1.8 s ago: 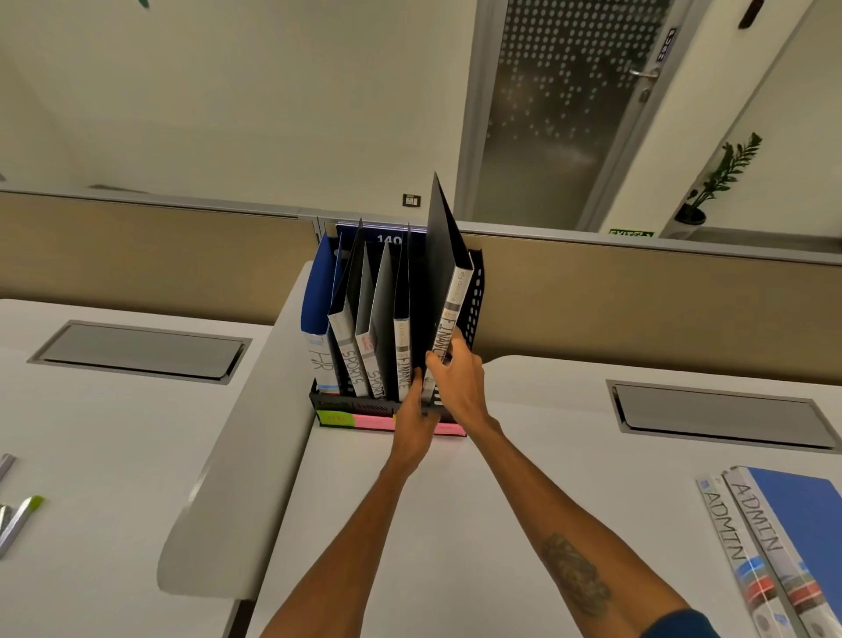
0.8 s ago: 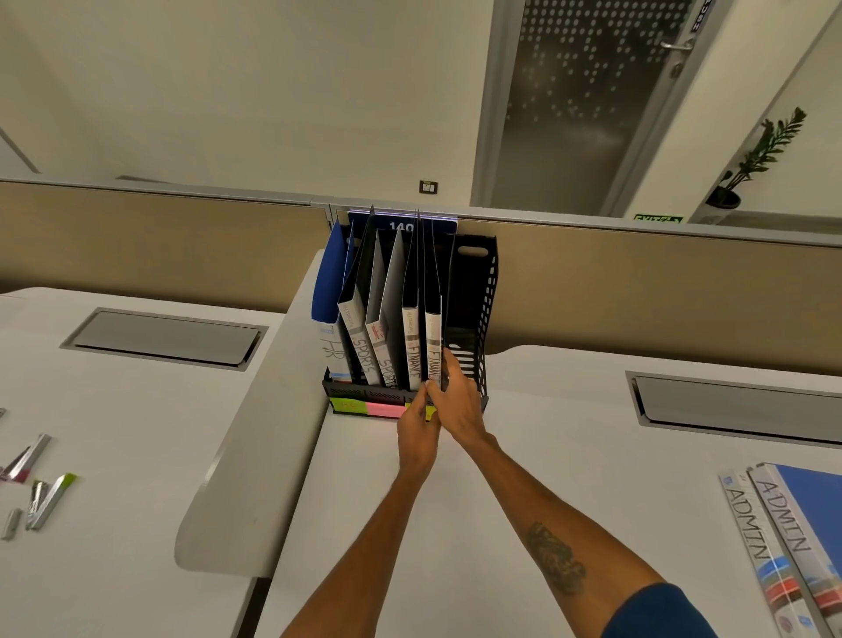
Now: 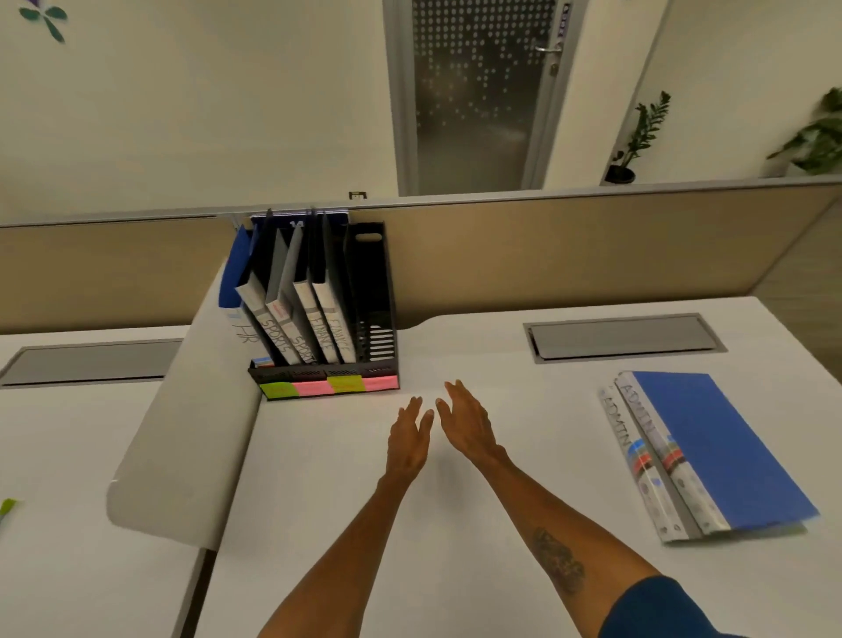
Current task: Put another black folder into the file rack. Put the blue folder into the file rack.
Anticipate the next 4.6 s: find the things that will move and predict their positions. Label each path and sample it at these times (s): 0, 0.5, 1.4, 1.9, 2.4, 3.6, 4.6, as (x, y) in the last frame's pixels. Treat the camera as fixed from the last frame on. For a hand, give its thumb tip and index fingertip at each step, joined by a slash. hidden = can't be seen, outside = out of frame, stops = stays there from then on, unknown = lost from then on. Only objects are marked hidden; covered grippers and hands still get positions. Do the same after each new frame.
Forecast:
blue folder labeled ADMIN: (710, 447) (710, 447) (694, 455) (685, 450) (664, 374) (438, 240) (397, 258)
left hand: (433, 413)/(422, 401) (555, 457)/(545, 434) (694, 507)/(670, 487) (684, 486)/(695, 491) (683, 453)/(682, 439) (427, 370)/(396, 334) (372, 363)/(362, 331)
right hand: (443, 401)/(453, 384) (570, 435)/(578, 419) (659, 476)/(690, 455) (654, 444)/(667, 439) (660, 385)/(683, 379) (413, 304)/(441, 269) (354, 303)/(375, 288)

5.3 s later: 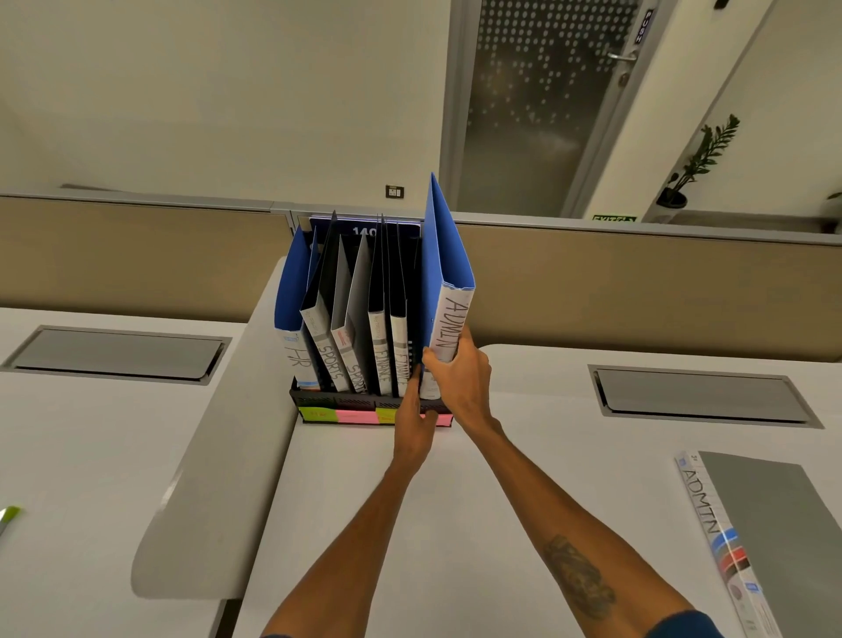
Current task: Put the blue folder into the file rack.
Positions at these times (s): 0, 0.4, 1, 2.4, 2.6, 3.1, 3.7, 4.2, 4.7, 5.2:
blue folder labeled ADMIN: (446, 287) (452, 286) (446, 286) (459, 301) (461, 296) (455, 293) (447, 297) (450, 289) (444, 292) (435, 316)
right hand: (423, 352)/(450, 326) (431, 351)/(455, 329) (427, 353)/(453, 325) (434, 366)/(465, 350) (436, 361)/(469, 344) (433, 359)/(464, 341) (425, 355)/(455, 328) (427, 354)/(453, 326) (423, 358)/(449, 334) (413, 381)/(437, 356)

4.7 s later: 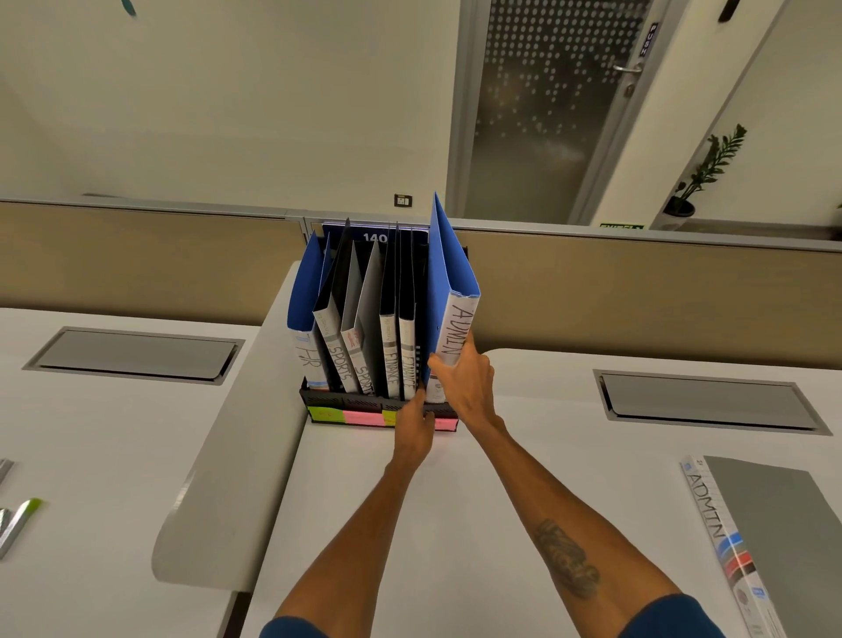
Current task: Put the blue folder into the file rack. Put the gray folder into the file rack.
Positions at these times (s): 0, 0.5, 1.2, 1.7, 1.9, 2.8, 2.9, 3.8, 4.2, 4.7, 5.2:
blue folder labeled ADMIN: (451, 296) (442, 319) (430, 327) stops
gray folder labeled ADMIN: (779, 546) (779, 546) (779, 546) (779, 546) (779, 546) (779, 546) (779, 546) (777, 561) (771, 559) (760, 496) (681, 357)
left hand: (432, 410)/(427, 387) (437, 411)/(425, 388) (427, 408)/(417, 390) (453, 429)/(437, 404) (490, 451)/(475, 420) (714, 606)/(676, 558) (730, 618)/(692, 567) (781, 636)/(725, 587) (776, 620)/(768, 612) (795, 565)/(782, 548) (710, 488)/(688, 464)
right hand: (430, 358)/(455, 335) (421, 381)/(444, 358) (415, 388)/(435, 376) (441, 401)/(462, 379) (483, 416)/(501, 392) (747, 574)/(772, 553) (752, 583)/(784, 561) (738, 592)/(775, 567) (734, 574)/(761, 547) (752, 509)/(793, 496) (710, 418)/(751, 407)

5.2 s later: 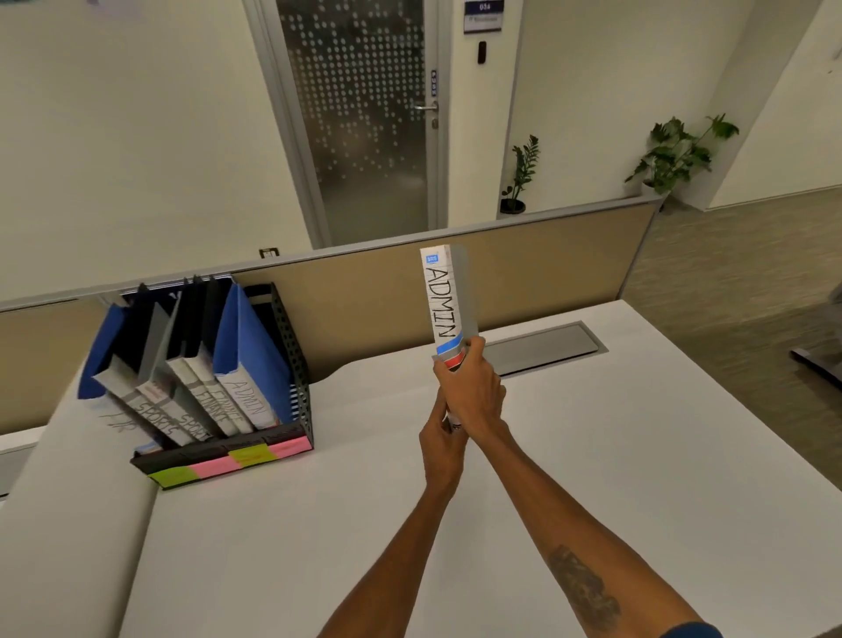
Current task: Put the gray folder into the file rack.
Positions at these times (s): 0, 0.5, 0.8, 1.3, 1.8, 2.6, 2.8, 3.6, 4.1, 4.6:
gray folder labeled ADMIN: (451, 322) (370, 298) (314, 282) (276, 299) (274, 313) (273, 320) (269, 329) (267, 356) (267, 356) (255, 354)
left hand: (455, 413)/(449, 402) (361, 410)/(336, 381) (313, 406)/(271, 378) (279, 407)/(239, 385) (278, 421)/(251, 394) (288, 434)/(269, 413) (286, 433)/(271, 419) (284, 444)/(280, 433) (284, 444)/(276, 427) (283, 436)/(271, 412)
right hand: (433, 360)/(463, 343) (336, 361)/(364, 337) (280, 362)/(311, 322) (247, 366)/(271, 330) (247, 368)/(272, 341) (252, 388)/(279, 359) (251, 394)/(277, 366) (263, 416)/(282, 400) (267, 417)/(283, 406) (273, 415)/(285, 406)

